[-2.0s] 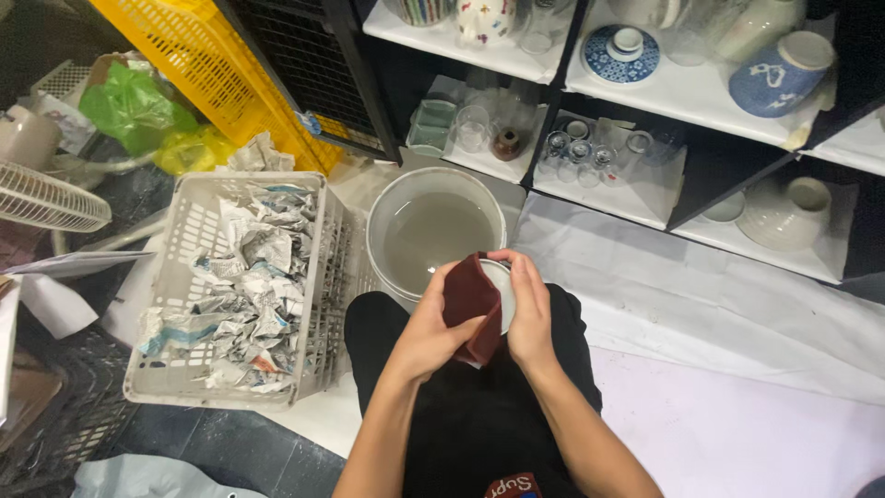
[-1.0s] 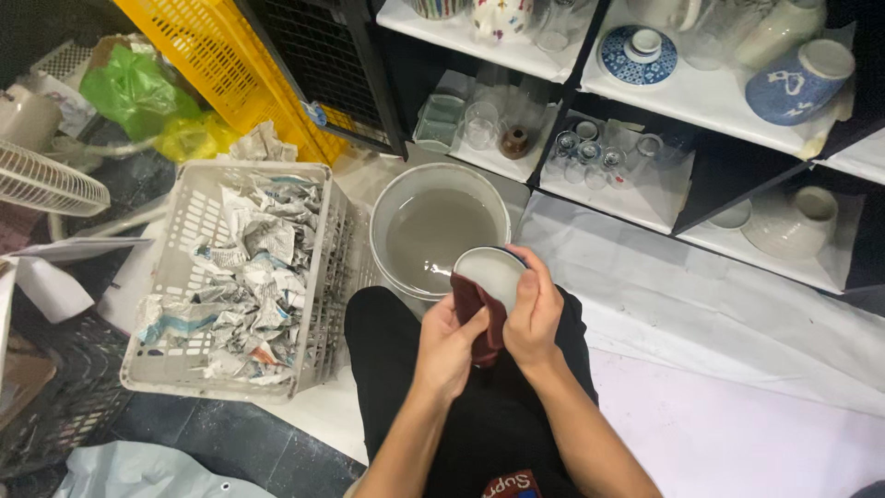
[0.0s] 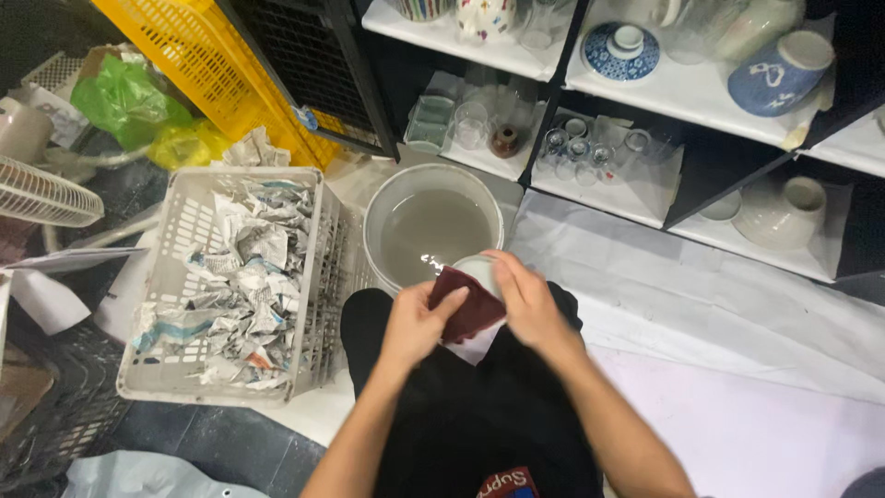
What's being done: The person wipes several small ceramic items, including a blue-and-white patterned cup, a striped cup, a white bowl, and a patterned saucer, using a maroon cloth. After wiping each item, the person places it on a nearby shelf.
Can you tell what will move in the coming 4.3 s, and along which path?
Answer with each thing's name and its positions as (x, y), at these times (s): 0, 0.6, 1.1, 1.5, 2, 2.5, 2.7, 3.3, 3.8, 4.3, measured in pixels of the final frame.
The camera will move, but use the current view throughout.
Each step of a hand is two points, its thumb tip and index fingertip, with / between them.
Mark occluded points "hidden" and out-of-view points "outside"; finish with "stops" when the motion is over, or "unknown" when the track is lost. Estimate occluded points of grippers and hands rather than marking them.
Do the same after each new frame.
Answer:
maroon cloth: (466, 306) (463, 279) (422, 271) (443, 332) (525, 323) (452, 331) (456, 337) (429, 317) (436, 304) (432, 301)
blue-and-white patterned cup with white interior: (478, 281) (479, 277) (459, 282) (449, 288) (449, 300) (434, 316) (435, 327) (410, 311) stops
left hand: (463, 294)/(468, 298) (451, 271)/(452, 275) (409, 267)/(432, 253) (453, 284)/(444, 265) (448, 293)/(435, 259) (411, 273)/(471, 272) (412, 275)/(464, 283) (395, 271)/(434, 258) (398, 272)/(425, 263) (404, 271)/(431, 265)
right hand: (497, 268)/(482, 259) (506, 261)/(494, 250) (486, 260)/(476, 252) (480, 272)/(475, 268) (543, 308)/(514, 285) (464, 357)/(461, 338) (467, 360)/(464, 354) (440, 360)/(433, 341) (438, 344)/(434, 327) (438, 357)/(430, 332)

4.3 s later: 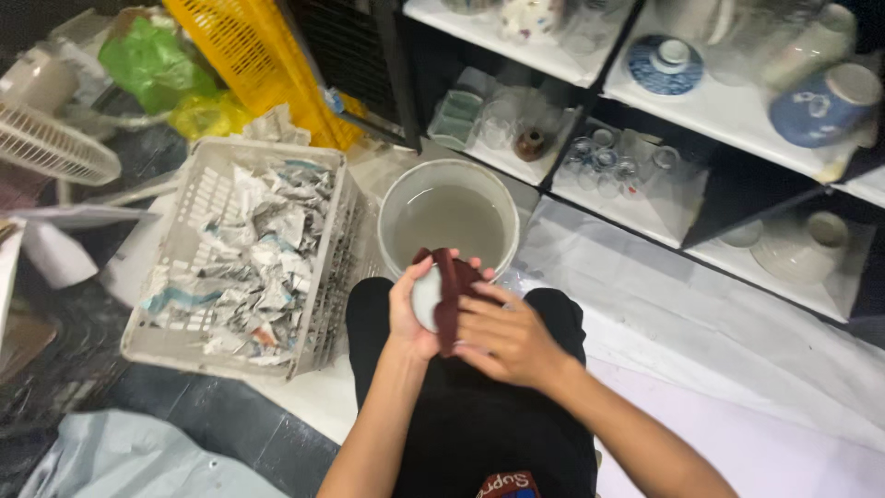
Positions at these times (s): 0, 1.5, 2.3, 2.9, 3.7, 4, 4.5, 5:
maroon cloth: (454, 290) (548, 261) (623, 308) (597, 372) (635, 334) (681, 328) (671, 350) (640, 364)
blue-and-white patterned cup with white interior: (431, 297) (523, 292) (621, 233) (682, 59) (677, 62) (670, 59) stops
left hand: (427, 258)/(456, 254) (504, 315)/(491, 310) (608, 239)/(610, 224) (689, 102)/(720, 55) (680, 97)/(712, 50) (723, 209)/(738, 198) (711, 342)/(706, 327) (644, 340)/(642, 328)
right hand: (454, 348)/(449, 322) (551, 275)/(553, 258) (681, 270)/(657, 269) (626, 332)/(604, 327) (682, 315)/(681, 294) (736, 314)/(734, 297) (721, 301)/(715, 302) (717, 238)/(694, 250)

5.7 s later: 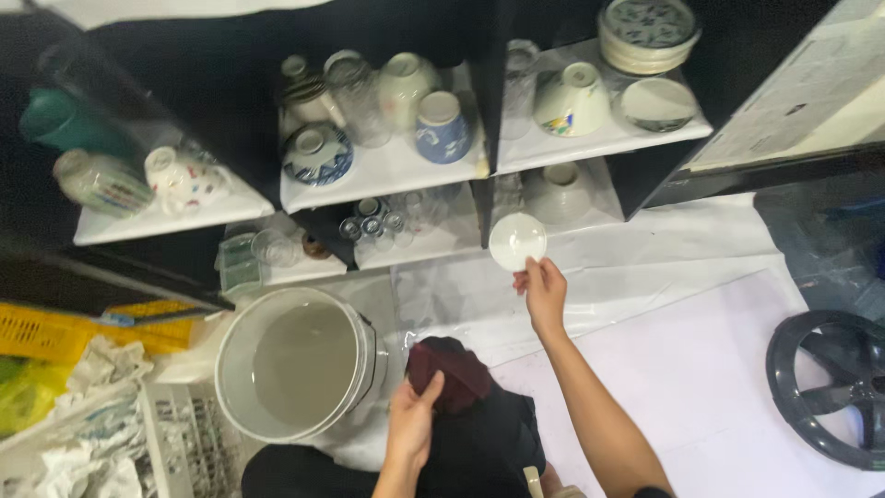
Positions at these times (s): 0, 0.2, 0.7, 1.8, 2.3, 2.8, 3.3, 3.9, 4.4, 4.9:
maroon cloth: (449, 376) (410, 386) (310, 408) (301, 447) (418, 431) (467, 351) (523, 304) (559, 298) (545, 298) (533, 307)
small plain white dish: (517, 242) (483, 287) (330, 432) (324, 398) (469, 245) (457, 232) stops
left hand: (438, 375)/(439, 365) (403, 389)/(398, 372) (285, 441)/(319, 409) (293, 452)/(297, 438) (394, 429)/(402, 403) (441, 348)/(447, 331) (513, 296)/(501, 266) (552, 283)/(529, 247) (542, 289)/(514, 254) (526, 299)/(507, 264)
right hand: (530, 258)/(523, 272) (501, 301)/(495, 315) (374, 417)/(388, 430) (369, 390)/(383, 397) (477, 252)/(472, 265) (467, 260)/(462, 260) (577, 244)/(576, 230) (646, 64)/(629, 93) (659, 49)/(647, 73) (676, 44)/(663, 62)

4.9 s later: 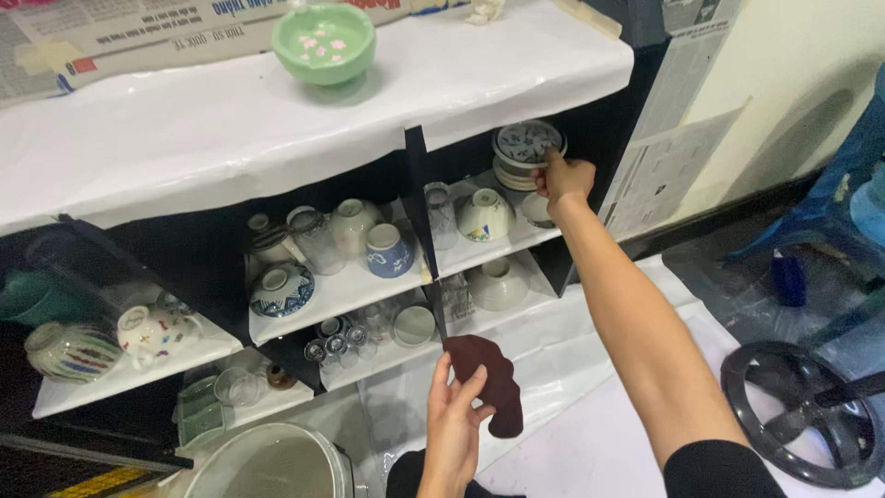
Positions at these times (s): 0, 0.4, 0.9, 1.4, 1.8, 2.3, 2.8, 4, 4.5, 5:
maroon cloth: (487, 380) (418, 449) outside outside outside outside outside outside outside outside
blue floral patterned saucer: (528, 142) (484, 306) outside outside outside hidden hidden hidden hidden hidden
left hand: (478, 374)/(458, 346) (373, 473)/(381, 417) outside outside outside outside outside outside outside outside
right hand: (546, 153)/(541, 166) (535, 322)/(538, 341) (341, 490)/outside outside outside outside outside/(313, 477) outside outside outside

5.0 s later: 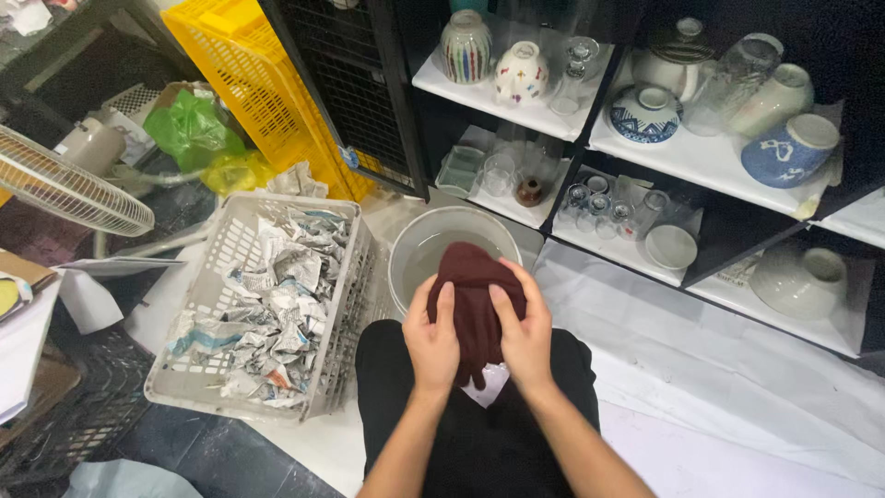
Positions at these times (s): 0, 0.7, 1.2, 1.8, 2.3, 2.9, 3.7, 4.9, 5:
maroon cloth: (476, 307) (478, 326) (475, 308) (485, 307) (483, 312) (491, 327) (491, 326) (482, 344) (481, 338)
left hand: (451, 289)/(452, 276) (462, 300)/(470, 280) (446, 287)/(447, 276) (462, 287)/(462, 267) (463, 289)/(462, 271) (476, 308)/(480, 287) (476, 302)/(479, 286) (475, 310)/(462, 314) (469, 307)/(462, 309)
right hand: (493, 290)/(498, 266) (488, 299)/(482, 284) (494, 283)/(489, 265) (512, 286)/(507, 272) (501, 287)/(501, 273) (500, 308)/(500, 295) (500, 304)/(499, 289) (498, 311)/(497, 300) (501, 312)/(497, 294)

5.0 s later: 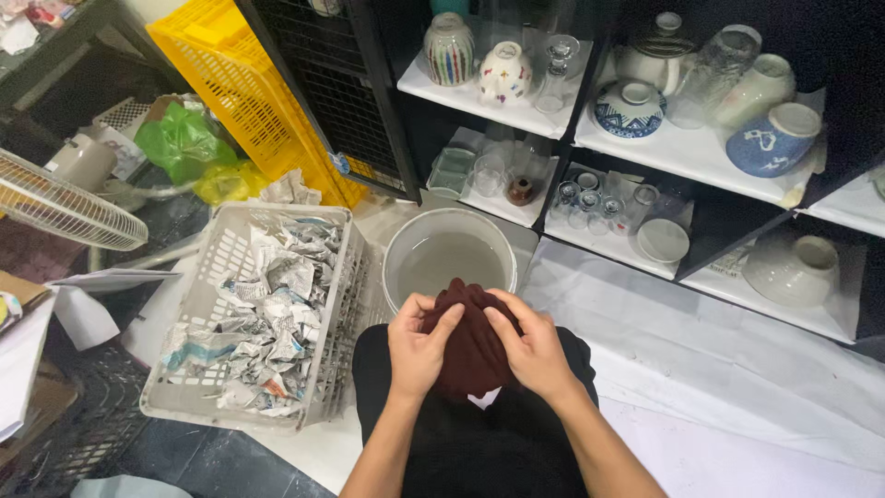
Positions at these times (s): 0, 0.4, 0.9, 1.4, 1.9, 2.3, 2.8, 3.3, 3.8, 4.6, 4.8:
maroon cloth: (470, 339) (477, 334) (469, 326) (479, 348) (470, 324) (473, 336) (466, 335) (485, 322) (491, 323) (487, 326) (478, 317)
left hand: (458, 309)/(450, 311) (463, 316)/(469, 298) (445, 296)/(443, 298) (468, 313)/(464, 317) (446, 307)/(456, 299) (465, 320)/(461, 303) (446, 299)/(453, 296) (468, 321)/(457, 292) (490, 344)/(476, 300) (492, 343)/(458, 300) (463, 321)/(457, 295)
right hand: (489, 313)/(485, 295) (496, 310)/(495, 298) (492, 316)/(490, 289) (496, 305)/(501, 316) (479, 333)/(487, 282) (478, 308)/(494, 304) (481, 339)/(484, 296) (513, 297)/(508, 293) (519, 298)/(517, 293) (524, 291)/(515, 282) (505, 295)/(506, 269)

